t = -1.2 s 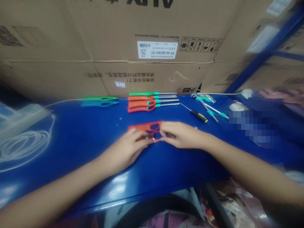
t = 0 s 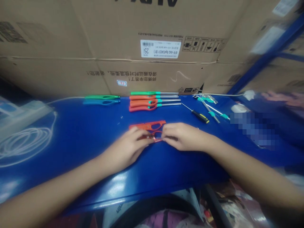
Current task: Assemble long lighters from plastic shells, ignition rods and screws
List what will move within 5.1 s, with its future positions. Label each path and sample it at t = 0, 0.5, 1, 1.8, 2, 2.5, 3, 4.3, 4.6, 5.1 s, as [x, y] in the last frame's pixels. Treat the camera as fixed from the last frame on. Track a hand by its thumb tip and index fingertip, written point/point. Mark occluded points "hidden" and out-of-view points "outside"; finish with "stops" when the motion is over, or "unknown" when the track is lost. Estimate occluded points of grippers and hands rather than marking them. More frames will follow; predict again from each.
small green plastic trigger: hidden hidden hidden hidden hidden hidden [204, 97] [170, 122] [168, 123] [167, 122]
right hand: [164, 140]/[163, 143] [163, 139]/[162, 144] [163, 139]/[162, 144] [174, 127]/[169, 128] [170, 135]/[172, 136] [167, 140]/[170, 138] [196, 98]/[193, 98] [173, 125]/[175, 125] [170, 128]/[172, 124] [170, 126]/[172, 125]

